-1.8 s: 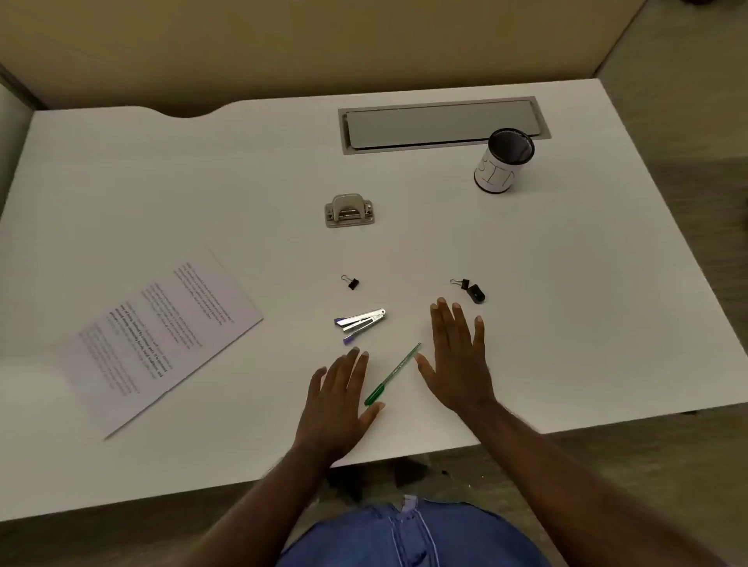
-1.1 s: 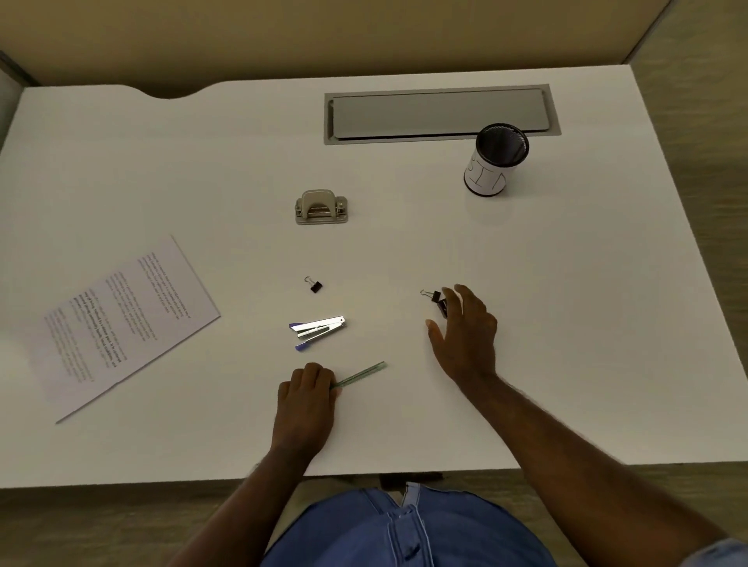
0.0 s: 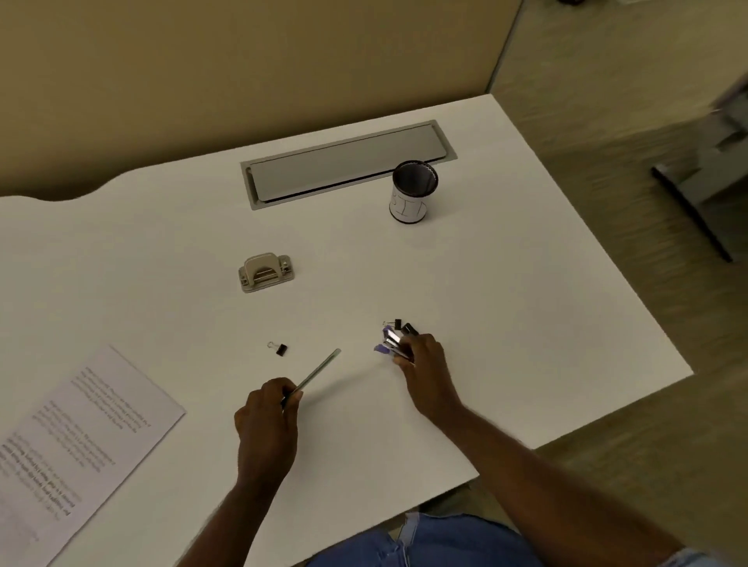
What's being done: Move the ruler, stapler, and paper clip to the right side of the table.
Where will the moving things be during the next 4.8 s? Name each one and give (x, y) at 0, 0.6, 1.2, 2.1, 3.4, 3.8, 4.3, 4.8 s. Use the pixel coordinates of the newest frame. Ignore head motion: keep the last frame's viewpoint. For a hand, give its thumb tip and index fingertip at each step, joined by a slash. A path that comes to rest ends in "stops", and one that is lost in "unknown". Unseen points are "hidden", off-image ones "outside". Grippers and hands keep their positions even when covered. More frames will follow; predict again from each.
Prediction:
green pen: (311, 376) (506, 309) (552, 261) stops
silver and blue stapler: (394, 341) (563, 259) stops
black binder clip: (279, 348) (279, 348) (279, 348) (279, 348) (349, 336) (459, 305) (496, 300) (510, 312)
black binder clip: (396, 324) (396, 324) (396, 324) (396, 324) (421, 321) (469, 301) (497, 292) (511, 303)
small black sharpener: (410, 330) (410, 330) (410, 330) (410, 330) (434, 329) (485, 307) (592, 264) (582, 259)
left hand: (294, 395)/(295, 396) (489, 301)/(487, 303) (538, 262)/(547, 251) (343, 372)/(326, 355) (352, 341)/(354, 326) (452, 286)/(477, 292) (498, 272)/(515, 284) (514, 277)/(532, 293)
right hand: (400, 358)/(401, 344) (560, 273)/(573, 265) (577, 274)/(591, 265) (416, 339)/(415, 314) (425, 326)/(422, 309) (474, 301)/(473, 280) (581, 257)/(588, 254) (589, 233)/(582, 239)

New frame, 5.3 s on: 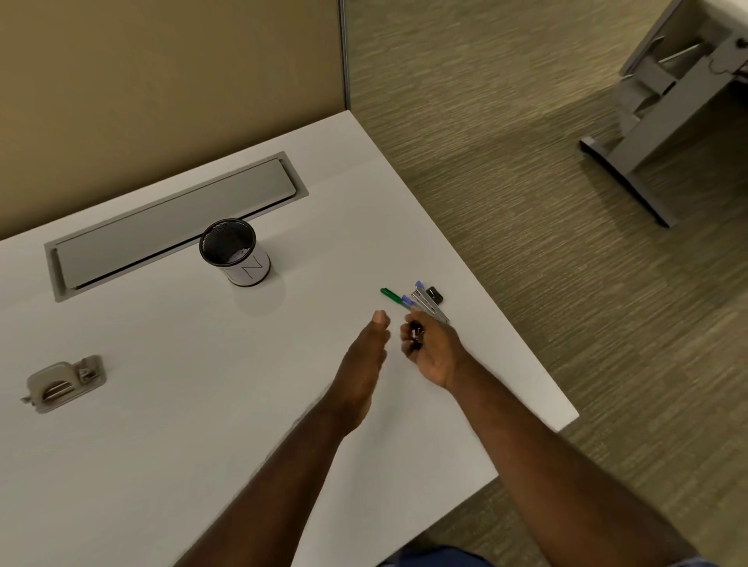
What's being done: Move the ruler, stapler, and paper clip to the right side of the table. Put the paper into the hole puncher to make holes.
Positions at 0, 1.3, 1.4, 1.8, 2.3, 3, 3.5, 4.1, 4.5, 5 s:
black binder clip: (416, 339) (451, 320) (451, 320) (451, 320) hidden hidden hidden hidden hidden hidden
black binder clip: (416, 329) (449, 303) (449, 303) (449, 303) hidden hidden hidden hidden hidden hidden
printed paper: outside outside outside outside outside outside outside outside (79, 504) (168, 427)
left hand: (380, 322)/(389, 316) (208, 423)/(220, 401) (206, 428)/(214, 409) (97, 536)/(70, 507) outside outside outside outside outside outside
right hand: (416, 310)/(409, 317) (470, 280)/(454, 286) (459, 282)/(447, 285) (214, 447)/(215, 422) outside outside outside outside (47, 535)/(48, 558) (157, 445)/(172, 465)

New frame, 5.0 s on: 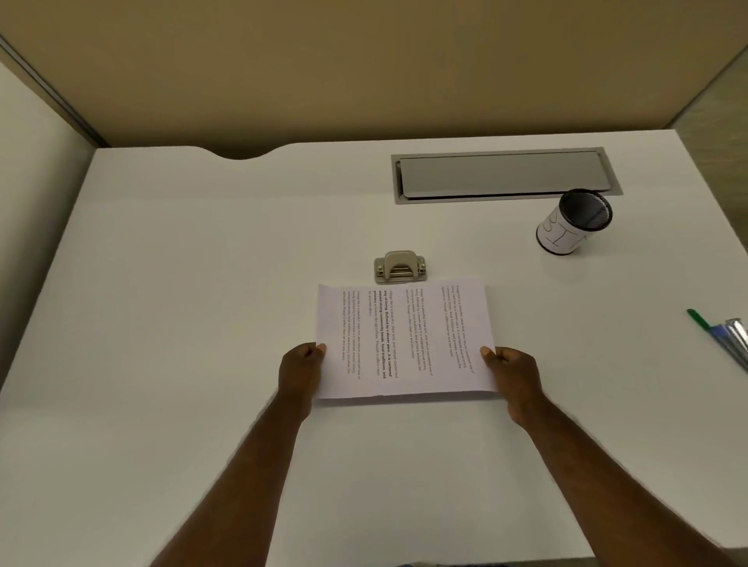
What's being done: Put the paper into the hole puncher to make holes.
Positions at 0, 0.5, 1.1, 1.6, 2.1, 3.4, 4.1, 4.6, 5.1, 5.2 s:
printed paper: (404, 339) (405, 332) (405, 338) (404, 330) (402, 333) (403, 327) (405, 329) (403, 322) stops
left hand: (321, 348)/(323, 363) (327, 337)/(331, 352) (325, 343)/(331, 340) (325, 337)/(330, 338) (325, 342)/(331, 344) (324, 333)/(332, 339) (326, 334)/(334, 342) (323, 331)/(333, 333) stops
right hand: (483, 349)/(485, 371) (484, 340)/(487, 361) (487, 346)/(485, 360) (485, 338)/(483, 356) (484, 339)/(482, 354) (484, 333)/(480, 348) (488, 335)/(482, 349) (488, 324)/(482, 333) stops

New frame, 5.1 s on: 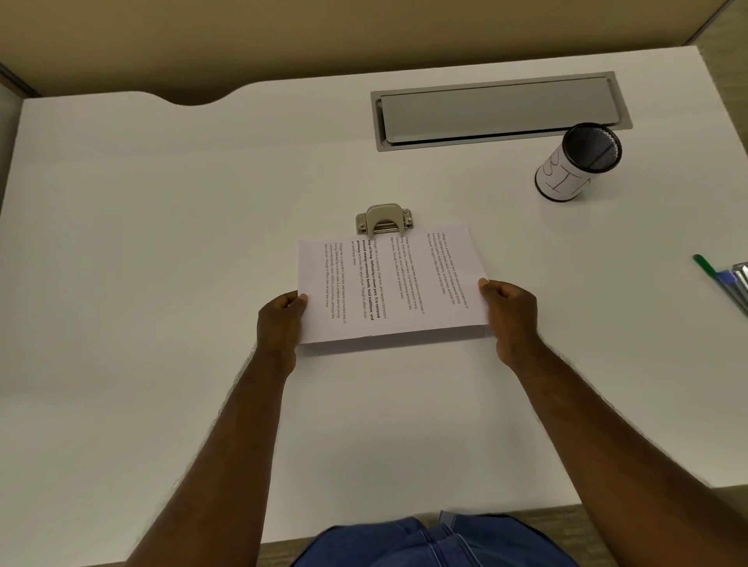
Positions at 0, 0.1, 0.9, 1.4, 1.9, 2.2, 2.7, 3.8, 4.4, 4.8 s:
left hand: (302, 298)/(312, 299) (302, 298)/(312, 299) (295, 293)/(291, 279) (308, 288)/(307, 274) (305, 288)/(309, 285) (303, 289)/(306, 289) (302, 284)/(288, 279) (341, 279)/(310, 248) stops
right hand: (483, 282)/(475, 293) (484, 285)/(476, 295) (480, 283)/(477, 283) (493, 278)/(491, 278) (483, 278)/(479, 279) (475, 279)/(474, 281) (476, 277)/(485, 289) (343, 190)/(356, 172) (350, 181)/(356, 157) (346, 184)/(357, 159)

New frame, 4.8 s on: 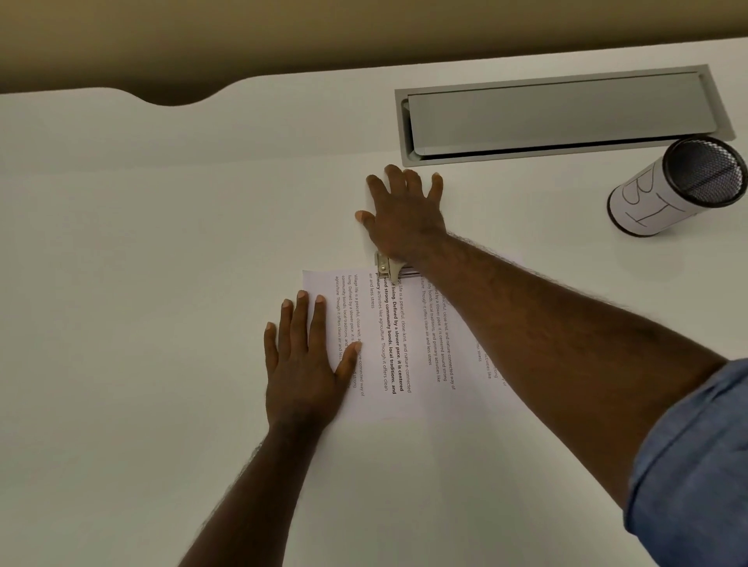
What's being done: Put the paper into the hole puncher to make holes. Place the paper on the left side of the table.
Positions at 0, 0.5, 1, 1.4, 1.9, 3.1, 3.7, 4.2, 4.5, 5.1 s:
printed paper: (411, 341) (411, 341) (411, 341) (421, 340) (431, 395) outside outside outside outside outside
left hand: (355, 340)/(315, 296) (354, 342)/(316, 297) (354, 343)/(317, 299) (355, 344)/(316, 298) (307, 418)/(269, 388) outside outside outside outside outside/(502, 487)
right hand: (363, 211)/(377, 178) (468, 239)/(459, 249) (486, 255)/(501, 273) (514, 343)/(513, 339) (520, 410)/(514, 404) outside outside outside outside (735, 464)/(700, 453)

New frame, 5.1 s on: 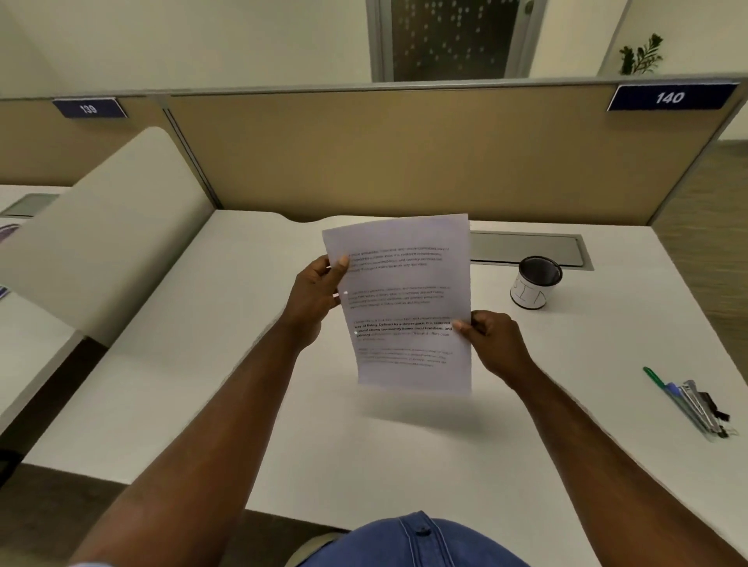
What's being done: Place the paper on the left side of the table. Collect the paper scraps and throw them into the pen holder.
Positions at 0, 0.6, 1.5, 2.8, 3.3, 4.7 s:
printed paper: (407, 304) (319, 338) (180, 345) (196, 345) stops
tiny paper scraps: hidden hidden hidden (395, 379) hidden (374, 388)
left hand: (349, 262)/(357, 263) (269, 340)/(269, 345) (153, 344)/(143, 350) (390, 401)/(384, 349) (374, 423)/(346, 375) (373, 437)/(348, 385)
right hand: (456, 322)/(454, 328) (354, 355)/(354, 362) (209, 355)/(224, 361) (414, 395)/(431, 367) (360, 407)/(365, 374) (384, 396)/(376, 385)

